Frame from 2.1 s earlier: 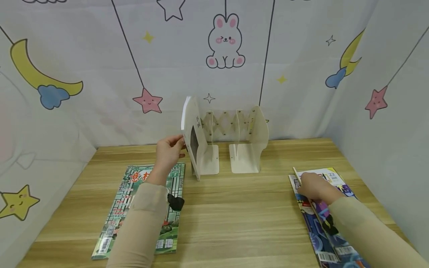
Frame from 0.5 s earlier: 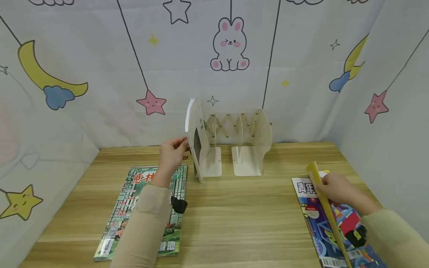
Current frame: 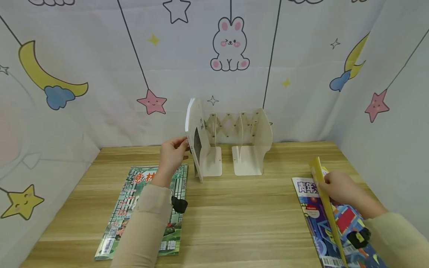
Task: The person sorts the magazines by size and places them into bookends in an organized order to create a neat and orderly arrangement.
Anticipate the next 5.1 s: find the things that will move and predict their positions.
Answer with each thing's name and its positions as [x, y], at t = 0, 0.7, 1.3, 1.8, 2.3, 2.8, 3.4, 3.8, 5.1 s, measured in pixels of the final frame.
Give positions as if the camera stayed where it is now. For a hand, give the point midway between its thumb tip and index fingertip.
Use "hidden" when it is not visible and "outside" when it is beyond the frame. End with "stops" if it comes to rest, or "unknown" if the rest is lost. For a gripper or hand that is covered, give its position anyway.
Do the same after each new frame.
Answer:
magazine with yellow back and colorful purple front cover: [337, 210] [330, 206] [323, 198] [318, 185] [316, 176] [312, 168] [300, 166] [298, 167] [273, 168]
right hand: [315, 187] [315, 181] [317, 174] [317, 168] [317, 168] [317, 169] [313, 174] [311, 177] [285, 176]

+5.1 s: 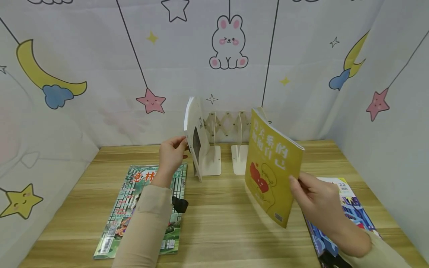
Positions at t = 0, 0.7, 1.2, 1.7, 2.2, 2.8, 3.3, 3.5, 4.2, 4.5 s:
magazine with yellow back and colorful purple front cover: [271, 167] [264, 163] [260, 160] [257, 158] [251, 155] [247, 151] [242, 150] [241, 149] [235, 146] [233, 145]
right hand: [284, 176] [276, 171] [272, 168] [268, 165] [262, 162] [255, 159] [250, 159] [249, 159] [240, 153] [239, 153]

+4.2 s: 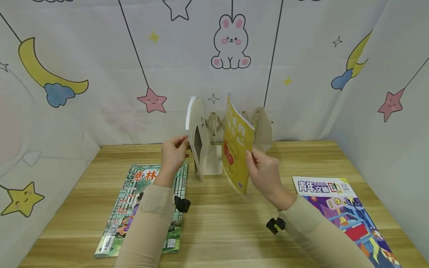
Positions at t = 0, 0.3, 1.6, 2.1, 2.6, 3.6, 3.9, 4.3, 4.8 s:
magazine with yellow back and colorful purple front cover: [237, 145] [235, 144] [230, 142] [227, 141] [225, 141] [219, 139] stops
right hand: [242, 152] [240, 152] [233, 147] [228, 148] [225, 146] [216, 148] [217, 150] [220, 150] [224, 156]

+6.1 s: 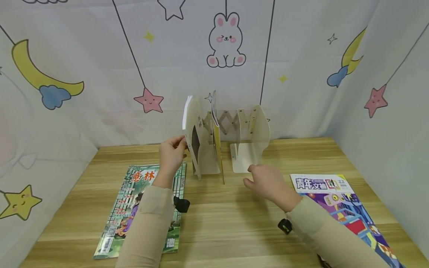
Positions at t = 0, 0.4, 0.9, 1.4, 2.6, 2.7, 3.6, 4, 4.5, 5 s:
magazine with yellow back and colorful purple front cover: [337, 216] [337, 216] [337, 216] [337, 216] [337, 216] [337, 216] [354, 210] [356, 204] [355, 205] [334, 232]
right hand: [242, 175] [252, 180] [261, 185] [272, 185] [289, 194] [289, 193] [294, 189] [295, 187] [292, 184] [296, 185]

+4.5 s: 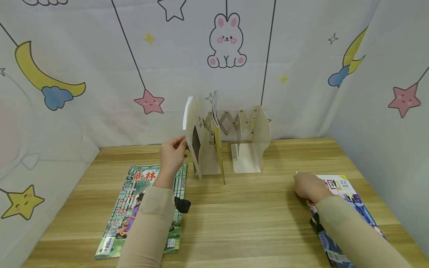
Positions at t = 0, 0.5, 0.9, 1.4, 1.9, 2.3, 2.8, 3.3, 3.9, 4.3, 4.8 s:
magazine with yellow back and colorful purple front cover: [351, 205] [328, 228] [328, 229] [327, 227] [330, 220] [331, 212] [333, 207] [332, 202] [328, 196] [322, 186] [319, 177]
right hand: [293, 184] [296, 186] [295, 184] [296, 187] [298, 180] [301, 179] [308, 175] [310, 165] [314, 161] [316, 156] [323, 154]

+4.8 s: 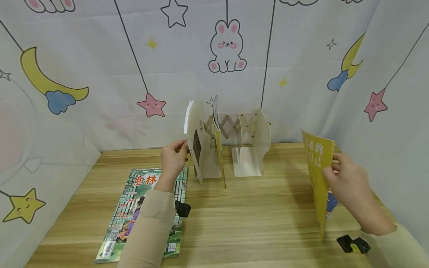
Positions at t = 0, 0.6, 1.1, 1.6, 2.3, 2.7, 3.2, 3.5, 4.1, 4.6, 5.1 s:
magazine with yellow back and colorful purple front cover: [320, 183] [317, 173] [315, 165] [312, 162] [303, 164] [297, 167] [289, 168] [281, 168] [269, 167] [262, 165] [255, 165]
right hand: [324, 160] [327, 158] [329, 157] [333, 156] [325, 162] [322, 166] [312, 169] [303, 169] [290, 167] [281, 166] [273, 166]

